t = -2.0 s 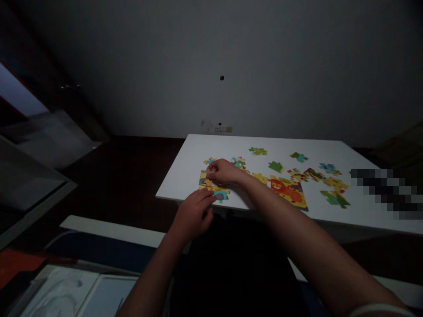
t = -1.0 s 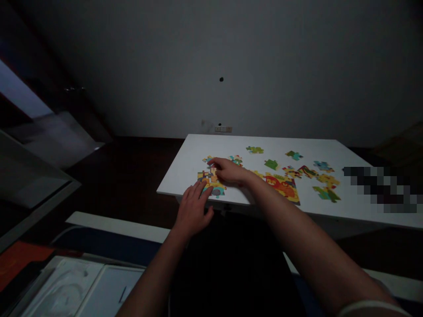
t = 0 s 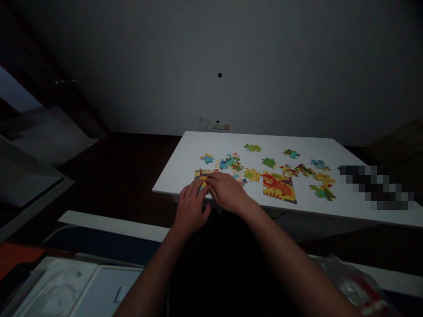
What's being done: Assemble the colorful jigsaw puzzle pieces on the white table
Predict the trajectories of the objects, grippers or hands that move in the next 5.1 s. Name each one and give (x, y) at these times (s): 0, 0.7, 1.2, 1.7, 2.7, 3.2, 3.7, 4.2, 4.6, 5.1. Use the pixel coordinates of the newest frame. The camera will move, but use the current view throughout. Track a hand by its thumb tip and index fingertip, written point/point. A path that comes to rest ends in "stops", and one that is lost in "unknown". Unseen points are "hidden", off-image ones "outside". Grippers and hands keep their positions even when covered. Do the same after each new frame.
yellow and teal assembled puzzle section: (205, 181) (206, 182) (205, 182) (193, 169) (195, 171) (195, 171) (195, 171) (195, 171) (195, 171) (196, 174)
orange lion puzzle section: (279, 187) (279, 187) (279, 187) (279, 187) (287, 188) (286, 196) (283, 198) (270, 201) (258, 194) (238, 182)
blue and yellow puzzle piece: (207, 158) (207, 158) (210, 156) (227, 159) hidden hidden (227, 158) stops
teal and cream puzzle cluster: (229, 163) (229, 163) (229, 163) (242, 162) (247, 163) (248, 161) (248, 158) (250, 155) (259, 155) (250, 153)
pink and blue puzzle piece: (241, 180) (241, 180) (241, 180) (241, 180) (241, 180) (241, 180) (248, 178) (257, 175) (264, 172) (249, 163)
yellow-green puzzle piece: (252, 175) (252, 175) (252, 175) (252, 175) (252, 175) (252, 175) (268, 175) (273, 170) stops
left hand: (207, 204)/(211, 187) (197, 180)/(201, 172) (208, 160)/(210, 152) (228, 159)/(226, 155) (247, 170)/(241, 157) (249, 167)/(241, 155) (265, 181)/(261, 168) (270, 174)/(265, 163) (255, 164)/(252, 152) (218, 172)/(218, 162)

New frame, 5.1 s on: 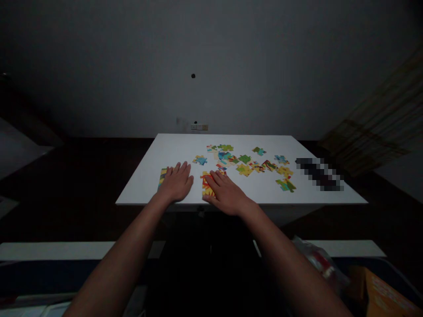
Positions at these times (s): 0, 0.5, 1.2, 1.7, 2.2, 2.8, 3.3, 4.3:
yellow and teal assembled puzzle section: (169, 180) (186, 179) (190, 180) (190, 180) (191, 181) (191, 184) stops
left hand: (192, 176)/(193, 165) (186, 173)/(191, 160) (189, 180)/(192, 170) (190, 180)/(192, 170) (190, 182)/(193, 170) (190, 185)/(192, 174) (192, 188)/(194, 175) (192, 188)/(195, 175)
right hand: (205, 195)/(201, 178) (201, 188)/(200, 173) (203, 187)/(206, 171) (202, 188)/(202, 172) (203, 200)/(203, 179) (211, 203)/(206, 187) (205, 200)/(203, 181) (206, 195)/(202, 181)

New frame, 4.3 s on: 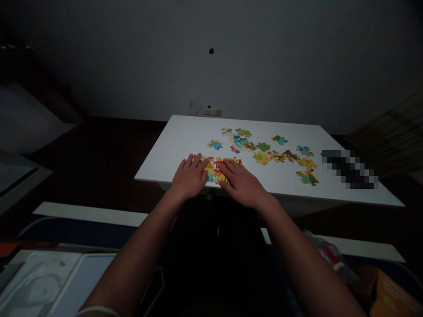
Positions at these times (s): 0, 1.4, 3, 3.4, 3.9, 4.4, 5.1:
yellow and teal assembled puzzle section: (206, 170) (202, 161) (205, 165) stops
orange lion puzzle section: (225, 169) (225, 167) (241, 165) (248, 168) stops
right hand: (220, 180)/(215, 165) (222, 182)/(216, 166) (229, 182)/(228, 163) (217, 187)/(208, 178) unknown

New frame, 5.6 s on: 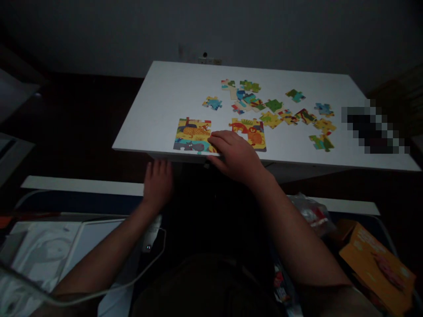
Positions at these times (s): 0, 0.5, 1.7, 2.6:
left hand: (172, 183)/(176, 171) (179, 203)/(190, 198) (208, 213)/(218, 204) (198, 155)/(200, 131)
right hand: (208, 157)/(204, 143) (209, 156)/(204, 143) (214, 150)/(205, 141) (212, 150)/(206, 146)

